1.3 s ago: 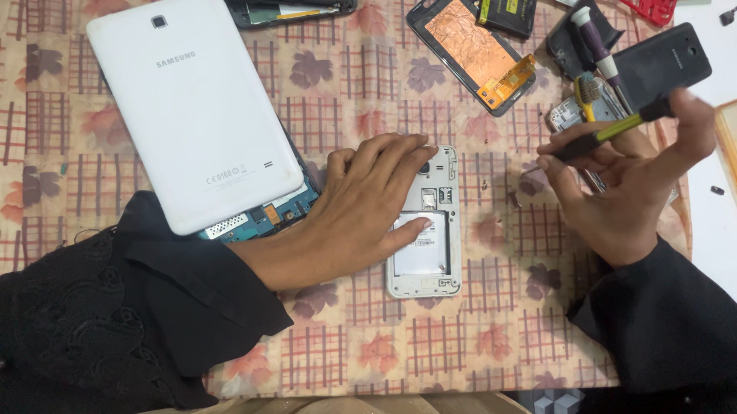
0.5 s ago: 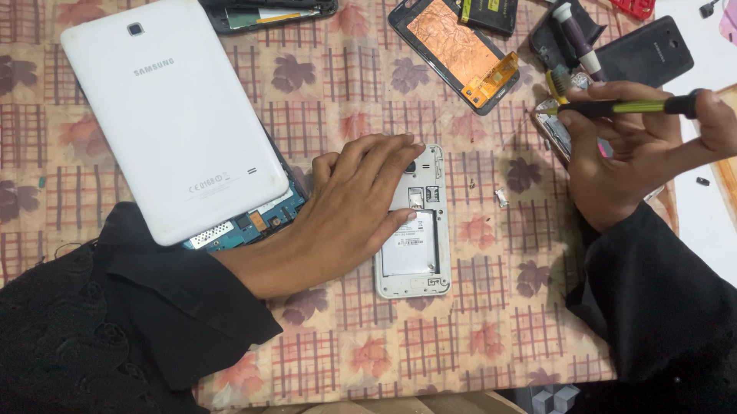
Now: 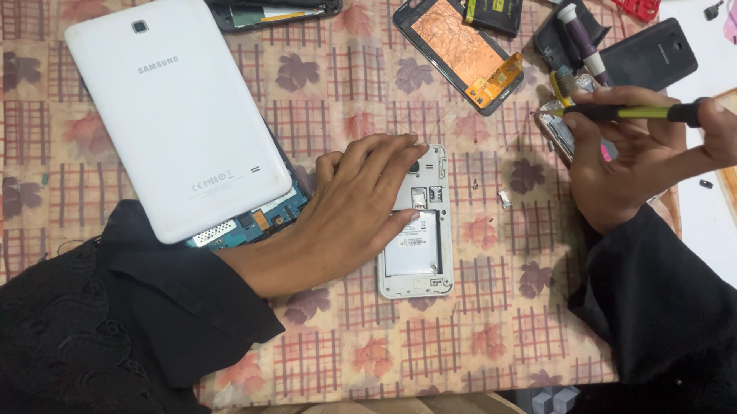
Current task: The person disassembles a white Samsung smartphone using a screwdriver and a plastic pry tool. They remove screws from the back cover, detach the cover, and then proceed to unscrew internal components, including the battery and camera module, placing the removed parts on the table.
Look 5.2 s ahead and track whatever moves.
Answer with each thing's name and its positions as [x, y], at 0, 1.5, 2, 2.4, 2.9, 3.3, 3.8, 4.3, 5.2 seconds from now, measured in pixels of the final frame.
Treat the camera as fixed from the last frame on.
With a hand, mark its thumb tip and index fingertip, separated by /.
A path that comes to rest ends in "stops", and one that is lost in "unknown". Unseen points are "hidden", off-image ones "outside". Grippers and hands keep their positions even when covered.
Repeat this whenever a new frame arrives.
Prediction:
black and green screwdriver: [618, 113] [538, 217] [540, 240] [539, 247] [571, 306] [535, 310] [536, 305] [518, 305] [485, 290]
white smartphone with back cover off: [415, 221] [415, 221] [415, 221] [415, 221] [415, 221] [407, 206] stops
left hand: [413, 218]/[418, 148] [427, 241]/[425, 229] [428, 245]/[425, 231] [429, 255]/[431, 229] [414, 278]/[440, 265] [415, 276]/[435, 266] [413, 278]/[442, 264] stops
right hand: [581, 111]/[699, 113] [506, 219]/[635, 209] [507, 253]/[645, 256] [510, 266]/[651, 260] [582, 316]/[551, 299] [607, 316]/[506, 305] [607, 310]/[514, 301] [595, 313]/[501, 298] [517, 302]/[465, 273]

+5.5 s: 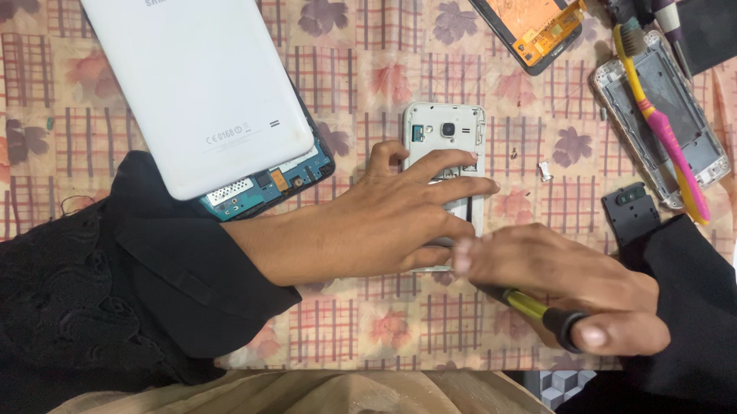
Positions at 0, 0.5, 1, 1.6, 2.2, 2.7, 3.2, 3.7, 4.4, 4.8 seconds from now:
black and green screwdriver: [519, 300] [527, 302] [520, 295] [533, 292] [533, 304] [529, 288] [624, 289] [629, 134] [620, 132] [649, 158]
left hand: [442, 268]/[460, 252] [439, 269]/[471, 254] [436, 273]/[470, 252] [444, 271]/[473, 256] [442, 270]/[472, 254] [441, 267]/[464, 252] [441, 268]/[472, 254] [444, 269]/[469, 256] [442, 271]/[473, 257] [462, 240]/[479, 211]
right hand: [583, 332]/[527, 304] [579, 317]/[514, 281] [532, 332]/[539, 278] [496, 298]/[593, 298] [489, 318]/[597, 309] [505, 306]/[540, 273] [561, 298]/[579, 226] [582, 131]/[707, 151] [574, 128]/[695, 139] [600, 163]/outside

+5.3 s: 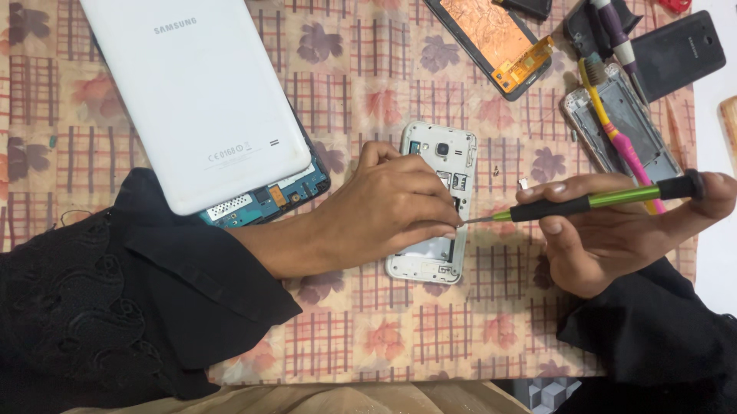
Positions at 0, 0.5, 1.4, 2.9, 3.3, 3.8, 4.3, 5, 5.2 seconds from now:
black and green screwdriver: [585, 204] [583, 210] [567, 229] [578, 250] [572, 250] [579, 252] [547, 274] [499, 285] [471, 294]
white smartphone with back cover off: [432, 202] [431, 202] [432, 202] [433, 197] [432, 198] [431, 197] [434, 186] stops
left hand: [449, 241]/[450, 227] [447, 240]/[451, 228] [445, 239]/[442, 226] [445, 244]/[445, 237] [442, 243]/[443, 237] [428, 269]/[450, 238] [439, 258]/[453, 244] stops
right hand: [562, 211]/[714, 179] [551, 215]/[689, 192] [538, 232]/[678, 223] [539, 261]/[578, 221] [535, 256]/[600, 230] [541, 258]/[677, 256] [622, 285]/[530, 275] [552, 299]/[467, 286] [509, 315]/[453, 273]

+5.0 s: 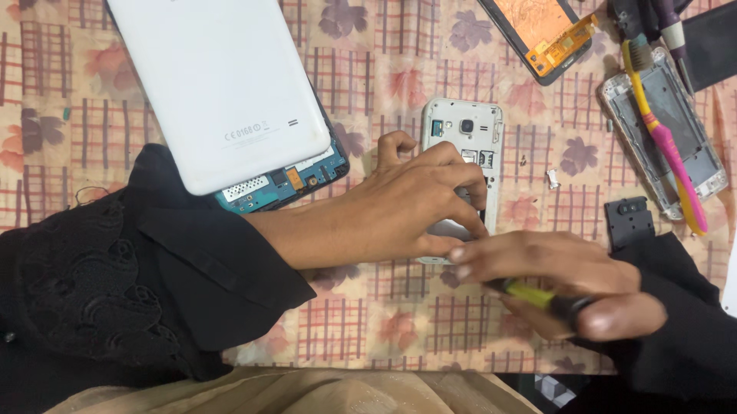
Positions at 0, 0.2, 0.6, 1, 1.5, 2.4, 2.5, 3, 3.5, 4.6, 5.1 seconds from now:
black and green screwdriver: [524, 292] [495, 301] [508, 297] [514, 272] [498, 292] [501, 294] [502, 303] [645, 269] [556, 157] [601, 259] [588, 255]
left hand: [459, 262]/[471, 245] [454, 262]/[469, 249] [455, 261]/[468, 246] [455, 259]/[462, 245] [455, 264]/[466, 247] [455, 262]/[468, 247] [455, 259]/[470, 246] [450, 254]/[472, 243] [446, 259]/[468, 244] [468, 239]/[469, 231] [464, 240]/[467, 234]
right hand: [584, 313]/[489, 291] [537, 327]/[476, 277] [543, 320]/[471, 273] [528, 297]/[483, 264] [550, 333]/[482, 280] [558, 316]/[471, 273] [553, 316]/[478, 265] [550, 239]/[532, 220] [545, 185]/[583, 137] [526, 259]/[539, 224] [544, 276]/[532, 230]

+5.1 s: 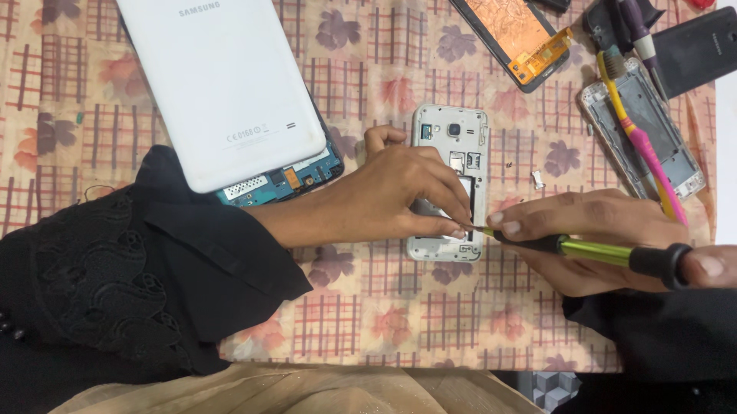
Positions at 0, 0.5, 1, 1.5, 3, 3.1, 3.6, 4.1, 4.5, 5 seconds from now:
black and green screwdriver: [576, 247] [580, 247] [535, 246] [540, 244] [553, 245] [555, 249] [561, 253] [561, 279] [554, 263] [546, 263]
left hand: [457, 236]/[460, 230] [457, 247]/[472, 213] [442, 256]/[457, 241] [442, 258]/[456, 244] [442, 261]/[453, 249] [443, 263]/[464, 249] [446, 265]/[453, 255] [446, 264]/[449, 254] [441, 270]/[464, 243] [441, 267]/[463, 243]
right hand: [535, 268]/[522, 225] [532, 270]/[527, 220] [516, 271]/[548, 228] [549, 259]/[515, 243] [591, 243]/[518, 255] [606, 242]/[518, 255] [627, 248]/[519, 254] [637, 295]/[517, 263] [598, 272]/[527, 260] [587, 265]/[512, 262]

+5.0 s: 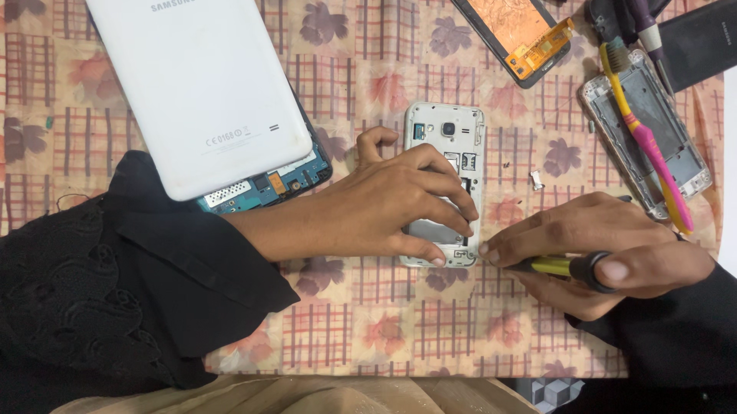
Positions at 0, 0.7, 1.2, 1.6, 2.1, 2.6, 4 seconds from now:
black and green screwdriver: [544, 265] [542, 266] [542, 264] [535, 277] [537, 270] [530, 265] [520, 261]
left hand: [437, 268]/[459, 243] [434, 269]/[451, 244] [436, 268]/[454, 245] [435, 267]/[453, 245] [436, 264]/[454, 244] [435, 265]/[450, 244] [431, 284]/[446, 245]
right hand: [586, 267]/[509, 263] [573, 266]/[519, 259] [559, 274]/[539, 260] [556, 273]/[550, 263] [538, 286]/[556, 258] [569, 270]/[514, 255] [526, 300]/[523, 263]

